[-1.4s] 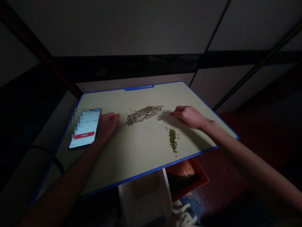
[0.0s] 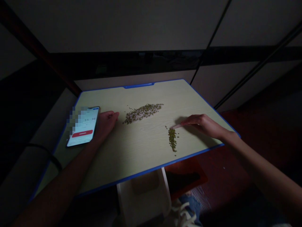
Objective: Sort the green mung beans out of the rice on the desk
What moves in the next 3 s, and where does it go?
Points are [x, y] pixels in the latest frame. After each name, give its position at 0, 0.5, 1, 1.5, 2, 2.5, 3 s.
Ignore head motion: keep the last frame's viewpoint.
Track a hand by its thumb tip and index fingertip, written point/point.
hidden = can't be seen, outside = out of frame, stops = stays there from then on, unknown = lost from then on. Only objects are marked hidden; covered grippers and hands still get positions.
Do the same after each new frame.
clear plastic protractor: [177, 125] [177, 125] [176, 125] [176, 127] [174, 125] [167, 119] [175, 140]
small pile of green mung beans: [172, 139] [172, 139] [172, 139] [172, 139] [172, 139] [172, 139] [174, 145]
right hand: [187, 124]/[179, 126] [187, 124]/[180, 125] [186, 123]/[179, 125] [186, 125]/[178, 127] [185, 124]/[177, 125] [176, 119]/[170, 120] [184, 138]/[174, 140]

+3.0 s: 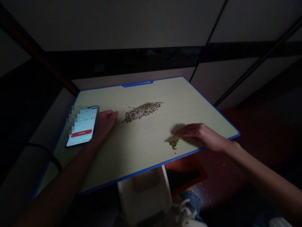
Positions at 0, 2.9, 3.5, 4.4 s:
clear plastic protractor: [174, 138] [178, 126] [183, 142] [177, 146]
orange plastic bin: [184, 173] [192, 169] [200, 171] [198, 170]
small pile of green mung beans: [173, 143] [183, 143] [185, 149] [184, 159]
left hand: [118, 113]/[116, 120] [194, 185]/[193, 181] [198, 189]/[203, 184] [198, 187]/[204, 182]
right hand: [184, 136]/[173, 138] [185, 125]/[176, 121] [188, 139]/[178, 135] [183, 141]/[173, 140]

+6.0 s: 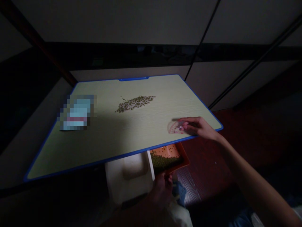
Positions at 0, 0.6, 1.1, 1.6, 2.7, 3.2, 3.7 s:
clear plastic protractor: [176, 127] [176, 127] [176, 128] [168, 114] [155, 93] [161, 94] [160, 95]
right hand: [183, 127]/[176, 121] [182, 126]/[176, 121] [180, 126]/[175, 122] [173, 112]/[170, 110] [157, 91]/[157, 88] [164, 93]/[164, 90] [162, 94]/[162, 92]

